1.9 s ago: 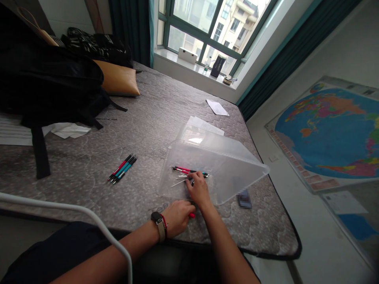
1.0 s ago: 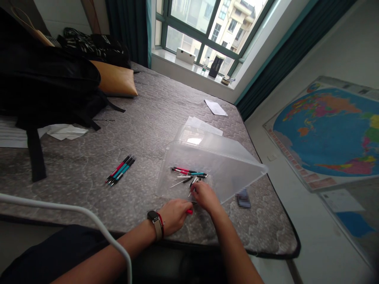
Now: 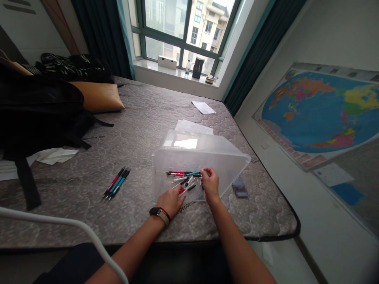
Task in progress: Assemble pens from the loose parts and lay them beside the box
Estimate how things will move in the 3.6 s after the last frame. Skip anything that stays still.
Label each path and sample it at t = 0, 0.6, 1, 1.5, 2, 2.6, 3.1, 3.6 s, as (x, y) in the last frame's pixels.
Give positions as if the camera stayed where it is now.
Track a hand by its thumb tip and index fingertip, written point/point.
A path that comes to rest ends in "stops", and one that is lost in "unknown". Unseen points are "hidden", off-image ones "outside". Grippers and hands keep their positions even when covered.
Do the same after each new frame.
red pen barrel: (181, 191) (180, 188) (173, 182) (176, 185) (171, 184) (177, 188) stops
black pen grip: hidden (201, 205) (201, 205) (201, 205) (201, 205) (191, 203) (187, 176) (177, 180)
left hand: (184, 195)/(181, 191) (180, 191)/(178, 191) (182, 182)/(180, 185) (187, 185)/(183, 189) (183, 183)/(179, 188) (181, 191)/(180, 193) (185, 186)/(186, 193) (183, 187)/(189, 191)
right hand: (202, 169)/(202, 171) (201, 169)/(201, 171) (197, 170)/(195, 175) (194, 172)/(192, 174) (195, 180)/(195, 182) (195, 211)/(195, 208) (195, 180)/(191, 177) (188, 188)/(183, 183)

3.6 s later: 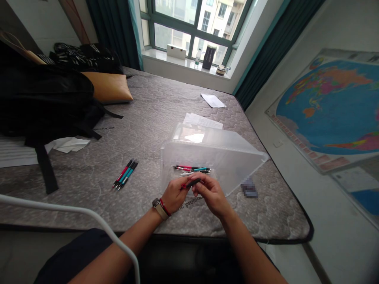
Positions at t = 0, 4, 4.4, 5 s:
red pen barrel: (185, 186) (183, 183) (182, 181) (179, 180)
black pen grip: (194, 182) (189, 181) (189, 178) (190, 175)
left hand: (191, 183)/(197, 187) (189, 181)/(191, 186) (187, 179)/(189, 184) (186, 178)/(187, 183)
right hand: (198, 185)/(192, 179) (210, 180)/(206, 180) (203, 175)/(203, 175) (207, 164)/(209, 167)

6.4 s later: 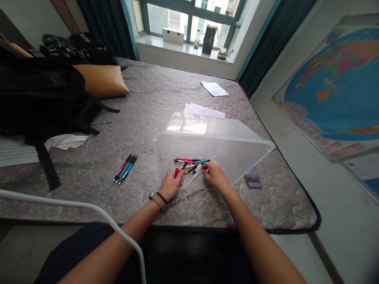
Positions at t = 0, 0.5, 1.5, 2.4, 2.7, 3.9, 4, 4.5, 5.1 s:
red pen barrel: (176, 173) (176, 173) (175, 172) (183, 178) (187, 185) (180, 180) (180, 178) (188, 185) (193, 195)
white ink refill: (194, 177) hidden hidden (195, 174) (197, 175) (201, 177) (206, 171) (191, 171) (191, 182)
left hand: (185, 170)/(187, 175) (185, 171)/(186, 175) (183, 168)/(184, 173) (191, 177)/(193, 177) (194, 182)/(201, 180) (188, 174)/(191, 174) (187, 173)/(191, 173) (197, 184)/(199, 198) (202, 195)/(203, 205)
right hand: (203, 173)/(201, 171) (192, 181)/(190, 183) (197, 165)/(196, 168) (199, 162)/(194, 166) (199, 164)/(196, 168) (200, 178)/(193, 176) (203, 171)/(197, 171) (188, 173)/(186, 181) (188, 164)/(185, 165)

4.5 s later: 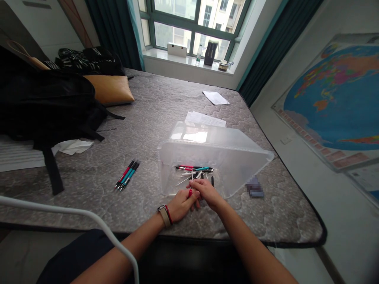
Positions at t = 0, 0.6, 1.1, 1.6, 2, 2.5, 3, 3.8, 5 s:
red pen barrel: (190, 193) (195, 204) (194, 204) (187, 190) (187, 186) (191, 191) (193, 203) (191, 204) (184, 194)
white ink refill: (192, 179) (193, 190) (194, 187) (184, 176) (183, 174) (189, 177) (193, 183) (194, 185) (181, 174)
left hand: (199, 192)/(201, 207) (204, 203)/(204, 214) (203, 203)/(201, 214) (195, 188)/(195, 197) (192, 186)/(193, 194) (196, 191)/(194, 199) (201, 201)/(196, 211) (199, 200)/(195, 210) (190, 191)/(188, 196)
right hand: (190, 180)/(187, 189) (190, 172)/(187, 172) (189, 173)/(187, 174) (193, 167)/(193, 168) (192, 185)/(192, 189) (198, 180)/(195, 180) (185, 173)/(184, 174) (189, 174)/(187, 174) (187, 195)/(181, 193)

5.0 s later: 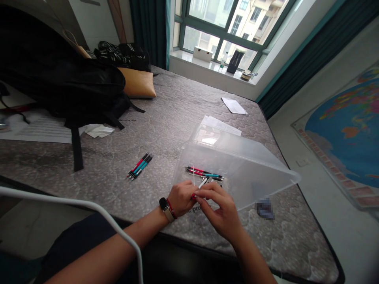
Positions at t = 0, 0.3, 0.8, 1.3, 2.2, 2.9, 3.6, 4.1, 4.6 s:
red pen barrel: (194, 197) (194, 198) (195, 198) (199, 201) (202, 197) (199, 192) stops
right hand: (202, 199)/(196, 196) (199, 200)/(193, 196) (200, 201)/(193, 195) (211, 183)/(207, 181) (207, 196)/(202, 195) (203, 190)/(200, 193) (204, 190)/(200, 195) (201, 189)/(197, 195) (199, 186)/(196, 192)

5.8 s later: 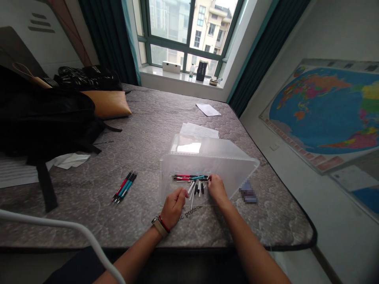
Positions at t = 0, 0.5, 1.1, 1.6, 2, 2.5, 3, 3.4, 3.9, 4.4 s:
left hand: (185, 191)/(187, 199) (179, 202)/(181, 210) (174, 212)/(177, 220) (182, 213)/(184, 221) (179, 208)/(182, 215) (180, 207)/(182, 214) (177, 205)/(179, 214) (169, 221)/(173, 228) unknown
right hand: (210, 181)/(208, 180) (206, 177)/(205, 175) (189, 180)/(186, 179) (186, 176)/(184, 177) (194, 177)/(192, 177) (200, 207)/(196, 197) (200, 200)/(196, 204) (203, 214)/(194, 218) (195, 230)/(182, 247) (190, 193)/(185, 210)

